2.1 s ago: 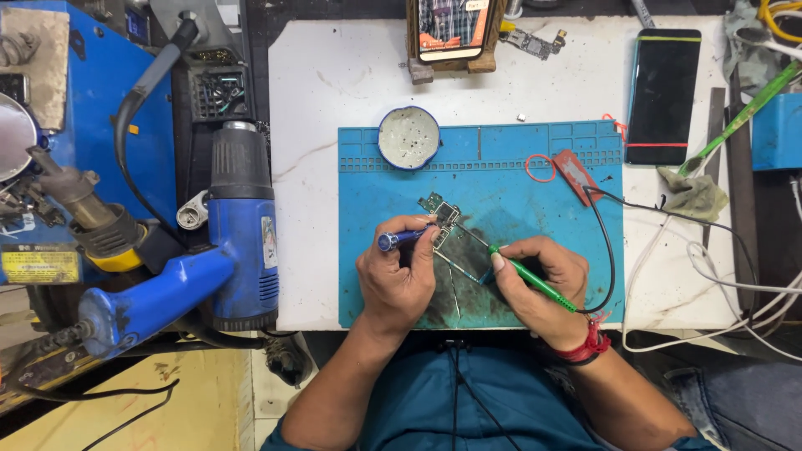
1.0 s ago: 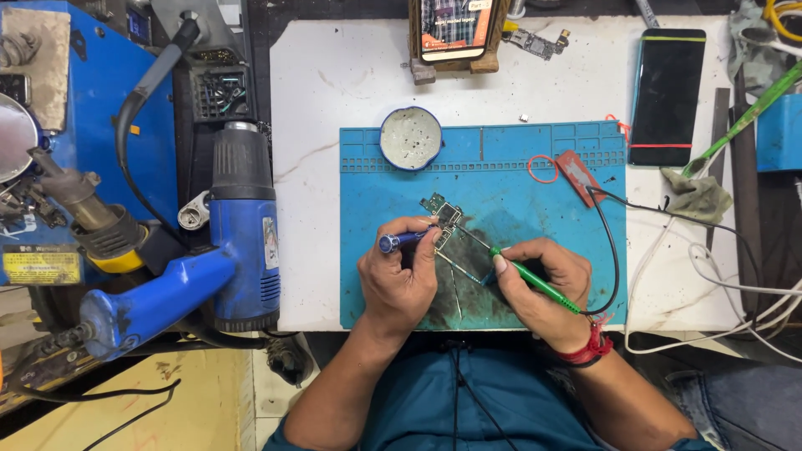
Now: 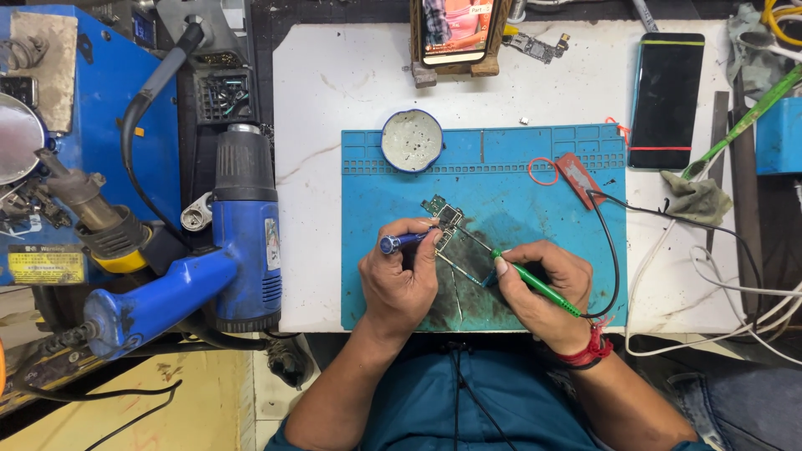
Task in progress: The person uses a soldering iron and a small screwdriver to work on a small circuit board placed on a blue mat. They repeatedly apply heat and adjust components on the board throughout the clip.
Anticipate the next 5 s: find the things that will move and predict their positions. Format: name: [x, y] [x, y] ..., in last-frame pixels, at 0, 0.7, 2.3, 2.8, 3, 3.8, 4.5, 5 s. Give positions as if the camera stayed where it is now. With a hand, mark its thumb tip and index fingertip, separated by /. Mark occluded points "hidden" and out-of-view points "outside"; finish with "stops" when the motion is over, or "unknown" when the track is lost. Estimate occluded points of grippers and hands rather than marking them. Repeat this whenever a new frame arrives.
green soldering iron: [520, 272] [520, 270] [521, 267] [521, 267] [521, 267] [479, 313] [475, 220] [528, 233]
small blue screwdriver: [409, 238] [408, 237] hidden [409, 239] [409, 239] [406, 239] [392, 235] [404, 237]
right hand: [503, 261]/[507, 256] [502, 262]/[507, 256] [503, 257]/[509, 252] [503, 257]/[510, 252] [504, 258]/[510, 252] [453, 335]/[464, 288] [458, 237]/[454, 201] [510, 228]/[507, 202]

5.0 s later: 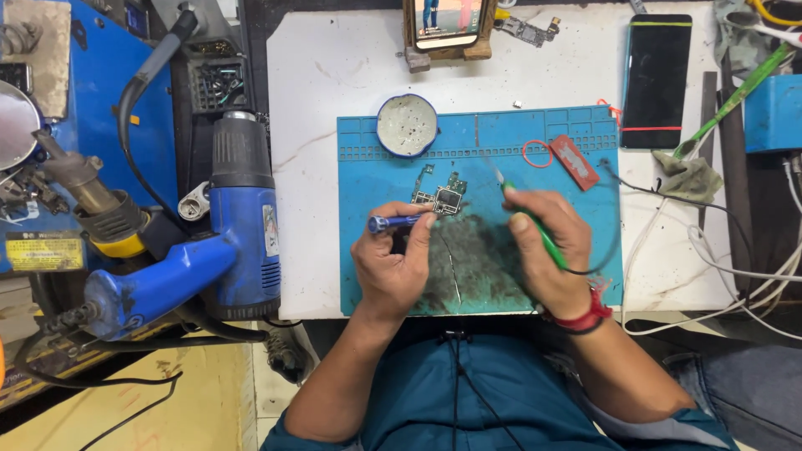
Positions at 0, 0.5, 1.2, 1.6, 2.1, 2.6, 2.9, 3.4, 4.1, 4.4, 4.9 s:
green soldering iron: [526, 213] [527, 246] [527, 245] [527, 245] [526, 246] [525, 246] [531, 250] [525, 250] stops
right hand: [508, 208]/[505, 183] [507, 232]/[515, 229] [505, 233]/[512, 229] [506, 234]/[513, 230] [505, 234]/[512, 230] [505, 233]/[513, 229] [515, 234]/[520, 227] [503, 237]/[510, 233] stops

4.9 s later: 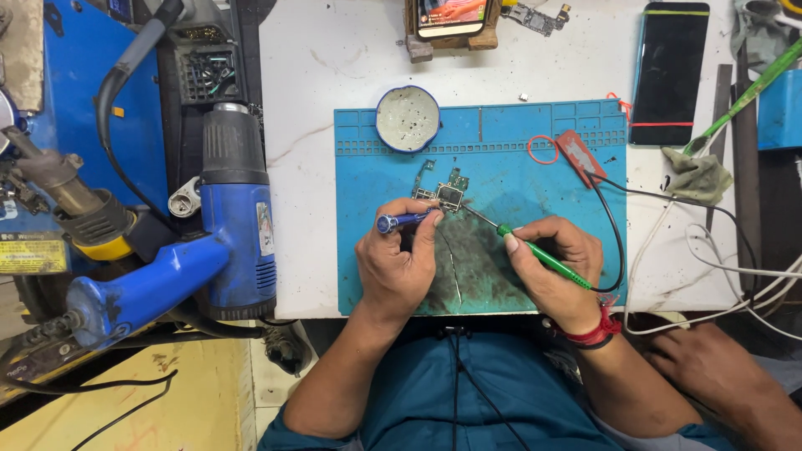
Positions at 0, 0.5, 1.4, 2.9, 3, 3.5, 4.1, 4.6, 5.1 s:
green soldering iron: [526, 247] [539, 252] [540, 230] [478, 207] [478, 209] [479, 198] [531, 251] [515, 252] [517, 253]
small blue screwdriver: [406, 219] [395, 219] [410, 255] [382, 230] [381, 229] [379, 231] [403, 232] stops
small L-shaped circuit board: [440, 195] [440, 195] [440, 195] [447, 196] [445, 198] [449, 197] [453, 207] stops
left hand: [437, 213]/[423, 204] [427, 213]/[411, 204] [426, 257]/[419, 243] [406, 224]/[390, 215] [406, 224]/[391, 215] [406, 223]/[392, 216] [433, 222]/[415, 216] stops
right hand: [505, 233]/[513, 229] [522, 242]/[530, 234] [526, 223]/[515, 206] [465, 222]/[455, 191] [476, 219]/[454, 191] [453, 216]/[459, 180] [510, 241]/[518, 230] [498, 245]/[508, 238] [498, 243]/[507, 239]

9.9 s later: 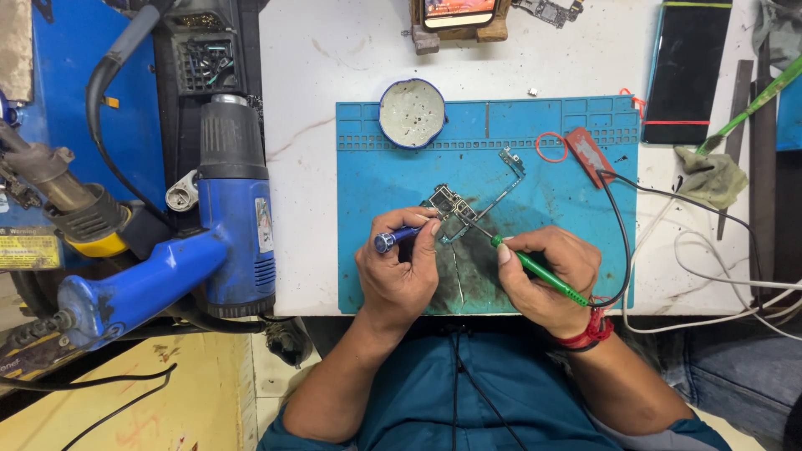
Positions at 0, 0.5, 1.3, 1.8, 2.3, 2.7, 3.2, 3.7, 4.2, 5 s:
green soldering iron: [521, 259] [518, 263] [516, 263] [520, 225] [492, 258] [540, 244] [526, 252] [518, 253] stops
right hand: [501, 247]/[509, 243] [500, 250]/[509, 248] [498, 251]/[506, 247] [507, 232]/[501, 205] [462, 246]/[465, 229] [511, 231]/[517, 221] [501, 241]/[507, 235] [491, 239]/[497, 232] stops

